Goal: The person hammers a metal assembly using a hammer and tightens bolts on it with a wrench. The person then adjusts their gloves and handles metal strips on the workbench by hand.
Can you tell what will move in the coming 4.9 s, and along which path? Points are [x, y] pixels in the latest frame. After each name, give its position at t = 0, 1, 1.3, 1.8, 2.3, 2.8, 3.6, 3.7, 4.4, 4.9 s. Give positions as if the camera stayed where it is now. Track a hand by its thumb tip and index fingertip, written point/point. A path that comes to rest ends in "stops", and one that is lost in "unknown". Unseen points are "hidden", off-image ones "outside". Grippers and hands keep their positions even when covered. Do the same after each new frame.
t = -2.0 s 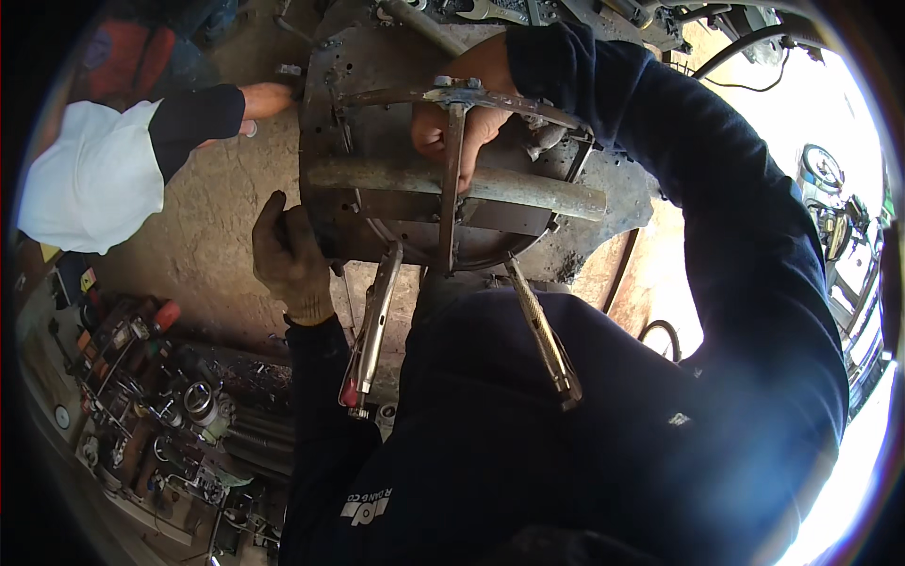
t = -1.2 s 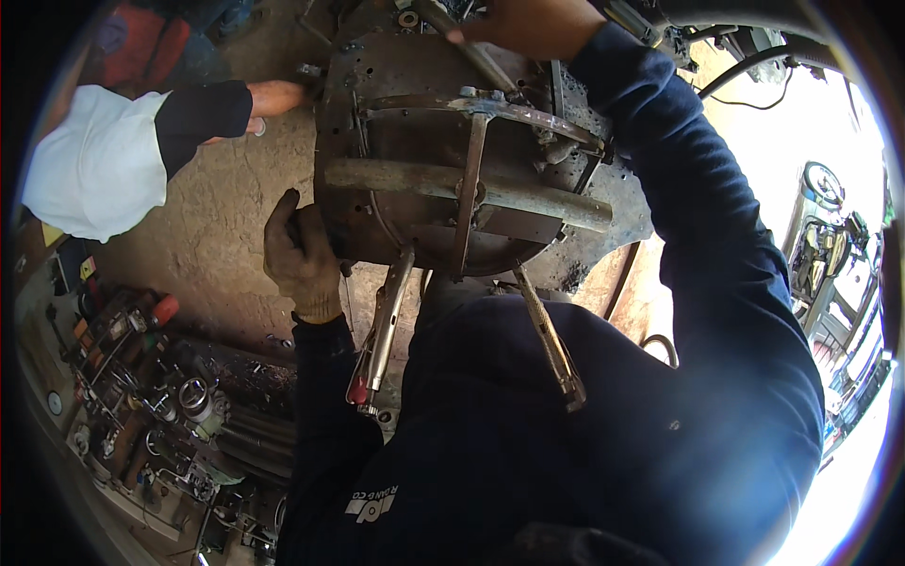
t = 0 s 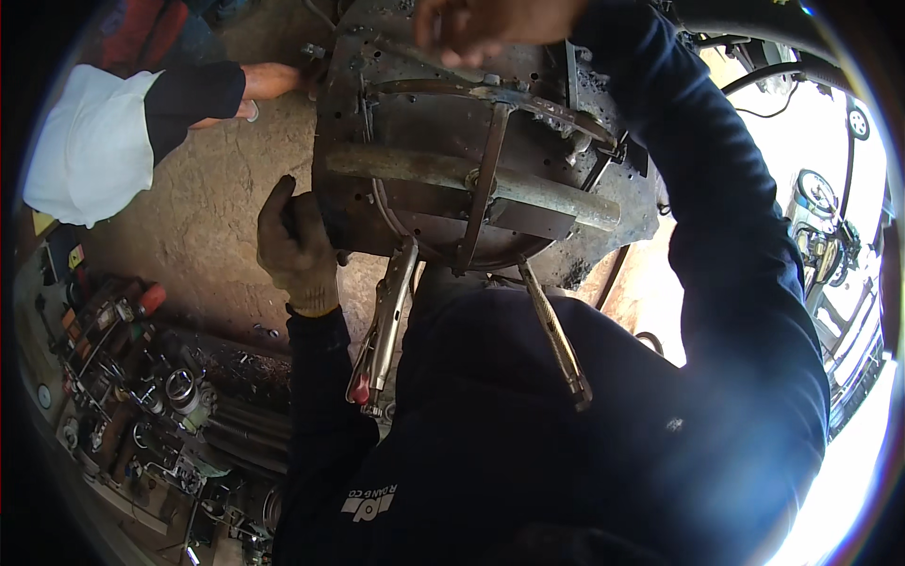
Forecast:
right hand: [437, 17]/[424, 43] [486, 191]/[455, 185] [476, 77]/[446, 69] [572, 22]/[571, 12] [552, 23]/[556, 7] outside [483, 155]/[448, 132] [483, 177]/[447, 160] [514, 200]/[479, 195] [501, 189]/[479, 182]

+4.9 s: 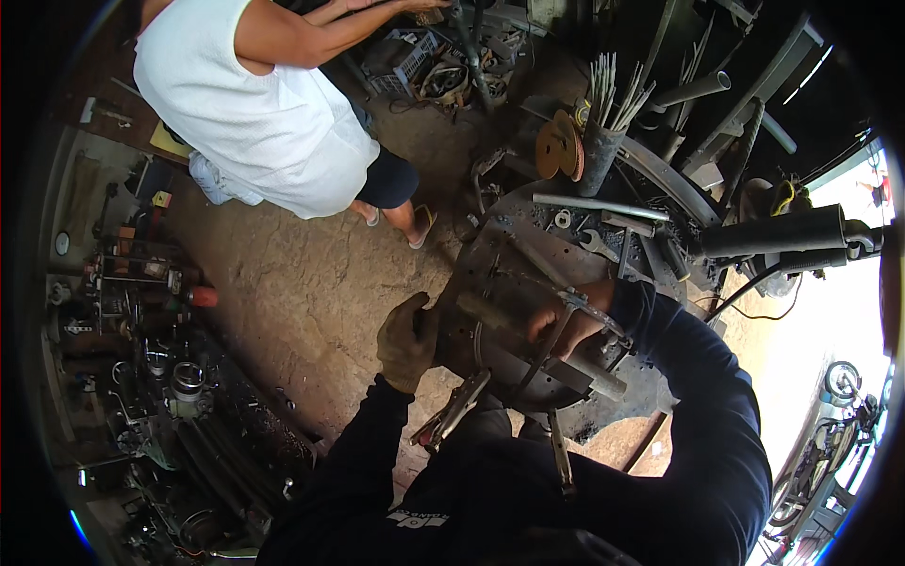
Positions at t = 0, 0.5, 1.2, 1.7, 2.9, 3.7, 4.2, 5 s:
right hand: [551, 360]/[538, 352] [555, 356]/[547, 348] [554, 351]/[543, 340] [556, 350]/[542, 339] [555, 346]/[534, 333] [553, 350]/[529, 335] [549, 355]/[522, 341] [556, 344]/[529, 321]

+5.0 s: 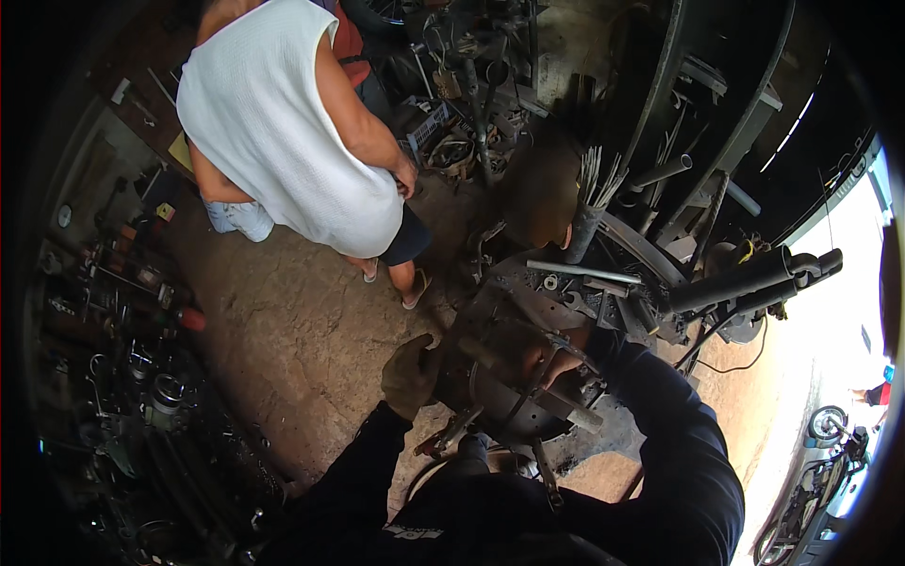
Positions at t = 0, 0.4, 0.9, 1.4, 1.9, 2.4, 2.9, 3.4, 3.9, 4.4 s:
loose work glove: hidden hidden [416, 400] [405, 480] [408, 487] [383, 497] [413, 508] [434, 514] [409, 401] [443, 388]
left hand: [436, 352]/[428, 338] [438, 349]/[429, 336] [414, 353]/[408, 343] [393, 432]/[391, 423] [418, 458]/[416, 449] [389, 471]/[389, 471] [419, 482]/[415, 486] [400, 485]/[396, 478] [397, 356]/[391, 350] [459, 339]/[455, 329]
right hand: [540, 388]/[516, 370] [578, 325]/[563, 309] [689, 381]/[678, 369] [658, 439]/[651, 439] [615, 466]/[615, 462] [588, 451]/[593, 445] [632, 414]/[633, 409] [586, 449]/[603, 405] [574, 436]/[592, 403] [581, 437]/[599, 405]

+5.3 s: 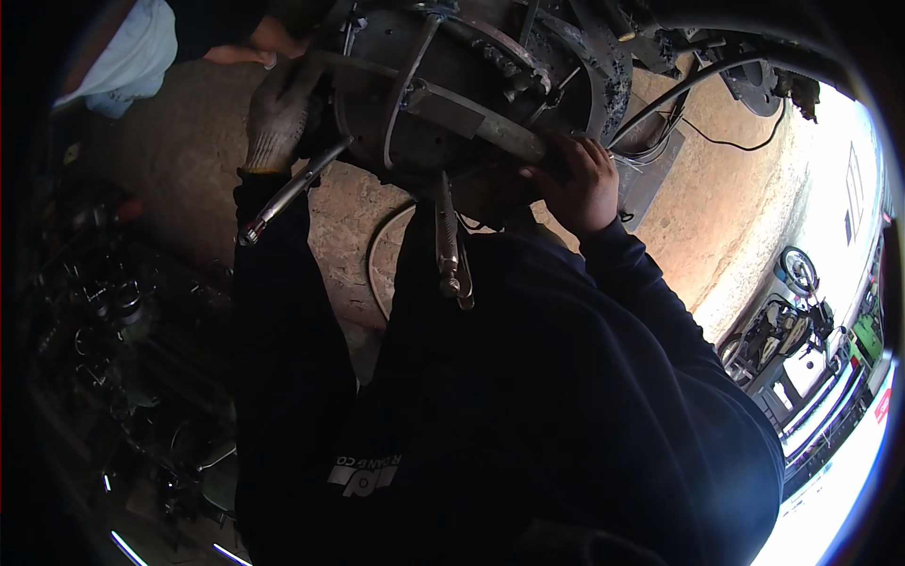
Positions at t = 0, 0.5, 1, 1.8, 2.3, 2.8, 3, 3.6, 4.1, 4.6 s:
left hand: [317, 65]/[320, 69] [323, 63]/[325, 58] [325, 71]/[325, 65] [323, 88]/[317, 71] [325, 85]/[314, 70] [300, 87]/[293, 82] [304, 82]/[298, 76] [291, 77]/[290, 75] [304, 80]/[303, 81] [277, 79]/[275, 75]
right hand: [524, 175]/[551, 131] [528, 171]/[551, 135] [526, 172]/[548, 134] [497, 20]/[495, 4] [458, 42]/[480, 26] [684, 107]/[687, 114] [684, 131]/[675, 140] [594, 158]/[600, 164] [595, 167]/[594, 172] [605, 184]/[606, 187]

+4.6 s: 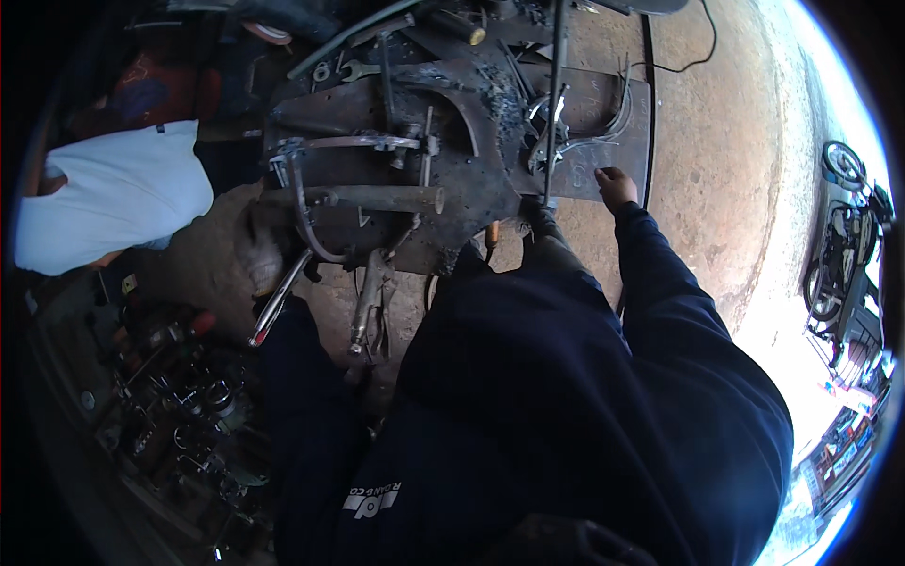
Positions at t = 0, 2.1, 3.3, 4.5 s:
silver open-end wrench: [368, 69] [368, 69] hidden [348, 54]
left hand: [255, 212]/[256, 205] [501, 392]/[499, 389] [475, 363]/[477, 360] [475, 353]/[477, 355]
right hand: [598, 170]/[604, 172] [369, 50]/[369, 41] [374, 42]/[380, 36] [358, 57]/[360, 34]

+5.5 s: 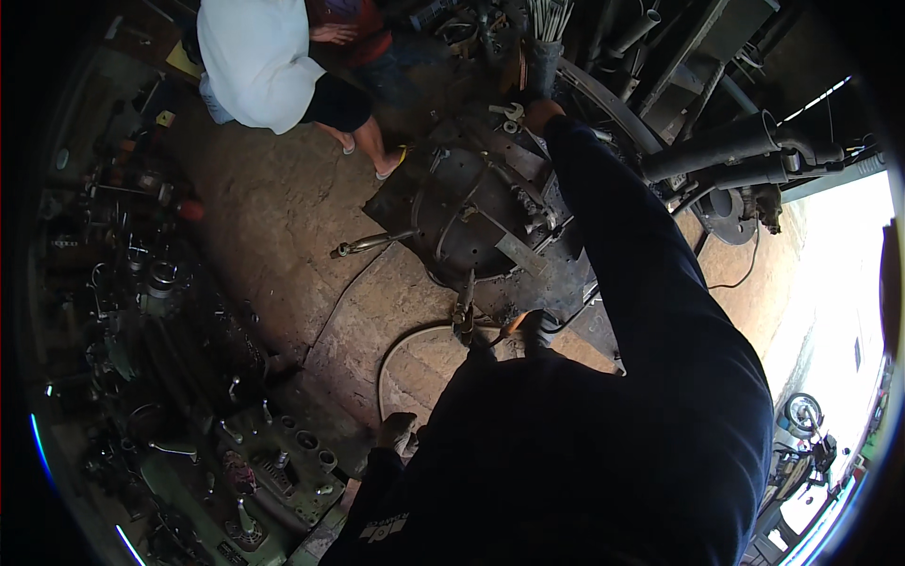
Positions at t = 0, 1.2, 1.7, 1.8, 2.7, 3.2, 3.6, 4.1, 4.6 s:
silver open-end wrench: [520, 115] [495, 111] [535, 148] [540, 151] [501, 182] [480, 186] [461, 185] [501, 199] [526, 165]
small steel nut: [468, 212] [468, 212] [468, 212] [468, 212] [468, 212] [468, 217] [462, 232] [470, 221] [465, 224]
loose work glove: hidden [415, 417] [399, 373] [398, 362] hidden hidden hidden hidden hidden
left hand: [411, 422]/[411, 421] [402, 394]/[401, 401] [371, 345]/[373, 348] [362, 325]/[365, 328] [405, 183]/[398, 175] [408, 184]/[401, 183] [411, 190]/[395, 182] [409, 186]/[399, 180] [411, 183]/[403, 179]
right hand: [522, 120]/[532, 120] [509, 104]/[502, 88] [577, 160]/[558, 146] [583, 158]/[562, 145] [521, 166]/[516, 162] [486, 157]/[494, 153] [464, 156]/[466, 149] [527, 187]/[526, 187] [551, 173]/[536, 156]

